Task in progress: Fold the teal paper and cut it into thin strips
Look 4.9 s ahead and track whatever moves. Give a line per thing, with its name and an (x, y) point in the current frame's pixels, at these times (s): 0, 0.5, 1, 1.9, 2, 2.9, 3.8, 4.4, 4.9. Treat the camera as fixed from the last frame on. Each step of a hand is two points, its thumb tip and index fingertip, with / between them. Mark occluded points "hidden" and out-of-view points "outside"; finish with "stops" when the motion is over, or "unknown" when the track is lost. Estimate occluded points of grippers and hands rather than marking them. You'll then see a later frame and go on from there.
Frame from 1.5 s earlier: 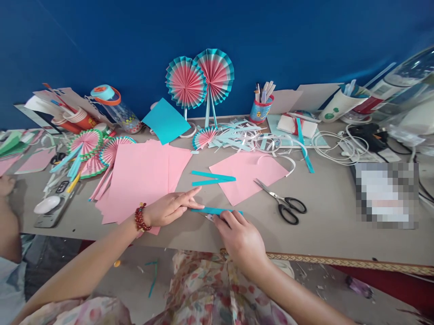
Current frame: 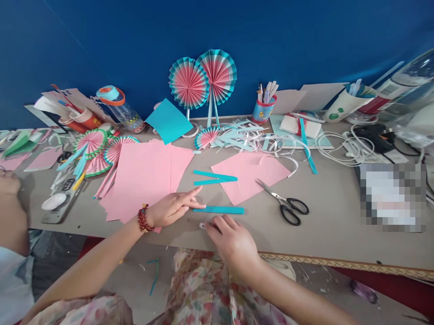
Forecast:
craft knife: (204, 227) (251, 223) (260, 216) (261, 215) (262, 216) (260, 215) (260, 217) (253, 220) (249, 221)
folded teal paper strip: (217, 209) (218, 207) (219, 205) (222, 210) (220, 209) (216, 219) (217, 209) (209, 209) (209, 209)
left hand: (189, 207)/(201, 185) (209, 214)/(212, 204) (210, 208)/(216, 203) (219, 203)/(220, 193) (220, 211)/(220, 205) (212, 218)/(219, 220) (205, 215)/(223, 204) (213, 215)/(223, 213) (213, 214)/(224, 209)
right hand: (211, 230)/(207, 226) (266, 233)/(257, 224) (273, 226)/(264, 218) (272, 225)/(265, 218) (272, 225)/(264, 218) (272, 225)/(264, 217) (272, 226)/(263, 220) (266, 228)/(254, 220) (263, 229)/(251, 221)

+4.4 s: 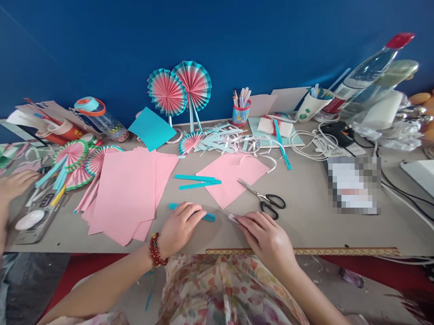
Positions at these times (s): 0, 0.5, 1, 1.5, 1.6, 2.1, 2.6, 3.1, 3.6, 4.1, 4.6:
craft knife: (234, 218) (231, 220) (231, 220) (231, 220) (231, 220) (226, 194) (226, 177) (225, 190) (225, 191) (224, 193) (223, 194)
folded teal paper strip: (193, 212) (193, 212) (193, 212) (192, 212) (191, 211) (185, 199) (191, 196) (194, 192) (193, 190) (191, 192) (190, 192)
thin teal paper strip: (201, 179) (201, 179) (201, 179) (201, 179) (201, 179) (201, 179) (198, 175) (195, 172) stops
thin teal paper strip: (199, 185) (199, 185) (199, 185) (199, 185) (199, 185) (199, 185) (199, 178) (198, 175) stops
left hand: (197, 217)/(207, 215) (197, 216)/(208, 211) (197, 215)/(207, 211) (196, 215)/(206, 211) (196, 214)/(206, 211) (189, 201)/(199, 196) (197, 198)/(204, 195) (202, 194)/(206, 189) (201, 192)/(204, 189) (206, 204)/(209, 188) (212, 226)/(212, 189)
right hand: (246, 225)/(235, 218) (243, 226)/(232, 219) (243, 227)/(232, 220) (244, 227)/(232, 220) (243, 226)/(232, 219) (236, 199)/(228, 193) (232, 181)/(226, 176) (234, 194)/(226, 188) (234, 193)/(227, 189) (233, 195)/(225, 192) (232, 196)/(224, 193)

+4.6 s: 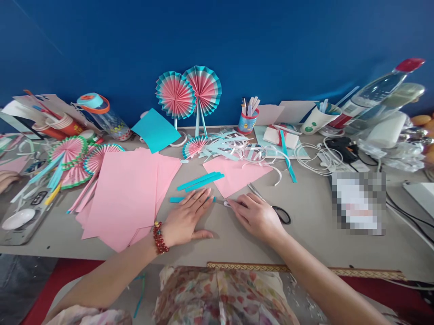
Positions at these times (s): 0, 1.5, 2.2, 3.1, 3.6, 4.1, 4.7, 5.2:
craft knife: (227, 204) (220, 206) (210, 207) (199, 207) (214, 208) (213, 207) (204, 208) (205, 209)
folded teal paper strip: (193, 200) (195, 201) (195, 200) (194, 200) (208, 202) stops
left hand: (214, 238)/(216, 198) (200, 239)/(203, 199) (201, 240)/(203, 198) (189, 237)/(191, 198) (208, 241)/(206, 198) (194, 241)/(199, 204) (189, 239)/(196, 203) (176, 225)/(184, 195)
right hand: (236, 207)/(228, 203) (228, 210)/(223, 206) (217, 213)/(213, 206) (207, 213)/(203, 207) (221, 213)/(218, 210) (221, 214)/(217, 210) (212, 215)/(208, 209) (212, 215)/(208, 208)

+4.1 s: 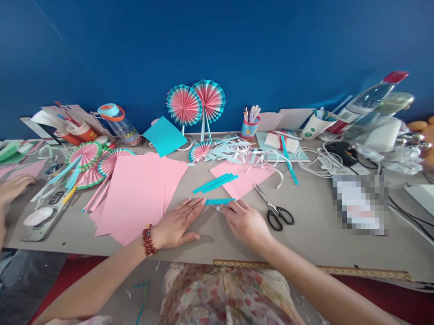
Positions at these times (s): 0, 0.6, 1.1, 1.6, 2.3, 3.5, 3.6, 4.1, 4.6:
craft knife: (219, 208) (210, 208) (211, 209) (207, 211) (218, 228) (229, 226) stops
thin teal paper strip: hidden hidden hidden hidden (214, 206) (216, 175) (215, 176) stops
left hand: (201, 239)/(206, 204) (197, 235)/(204, 201) (185, 222)/(192, 194) (184, 220)/(191, 191) (200, 208)/(204, 202) (208, 188)/(210, 176) (203, 183)/(207, 174) (202, 181)/(203, 184) (198, 183)/(203, 182)
right hand: (227, 214)/(223, 210) (218, 215)/(214, 210) (218, 214)/(214, 208) (213, 215)/(209, 209) (228, 231)/(220, 228) (242, 228)/(232, 225) stops

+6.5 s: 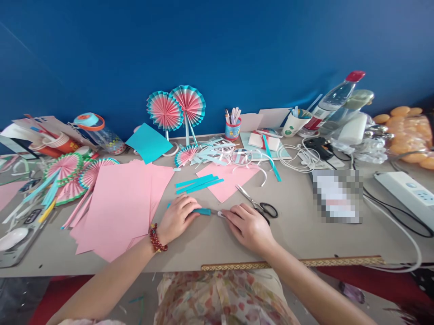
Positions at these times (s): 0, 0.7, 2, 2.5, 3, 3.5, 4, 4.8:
craft knife: (221, 214) (219, 215) (212, 217) (213, 215) (219, 214) (214, 216) (209, 215) (203, 214)
folded teal paper strip: (192, 209) (187, 208) (188, 209) (189, 209) (202, 209) (201, 208) hidden hidden
left hand: (198, 212)/(200, 210) (202, 248)/(206, 209) (203, 249)/(205, 208) (210, 250)/(207, 206) (203, 244)/(202, 204) (204, 246)/(202, 204) unknown
right hand: (230, 218)/(222, 214) (228, 220)/(221, 216) (220, 221)/(215, 215) (220, 219)/(216, 214) (226, 218)/(222, 213) (221, 219)/(217, 214) (216, 220)/(214, 219) (211, 219)/(209, 220)

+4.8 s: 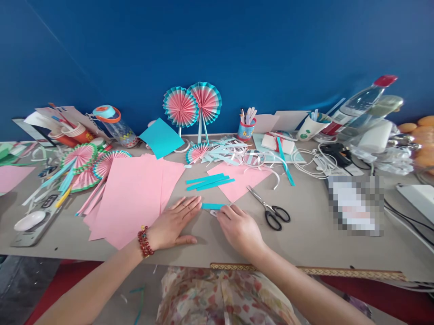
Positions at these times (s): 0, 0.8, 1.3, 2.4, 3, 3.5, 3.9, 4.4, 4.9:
craft knife: (214, 212) (208, 212) (204, 212) (199, 212) stops
right hand: (222, 217)/(219, 218) (216, 216)/(214, 218) (212, 217)/(210, 218) (207, 216)/(204, 216) (208, 217)/(205, 218) (206, 215)/(205, 217) stops

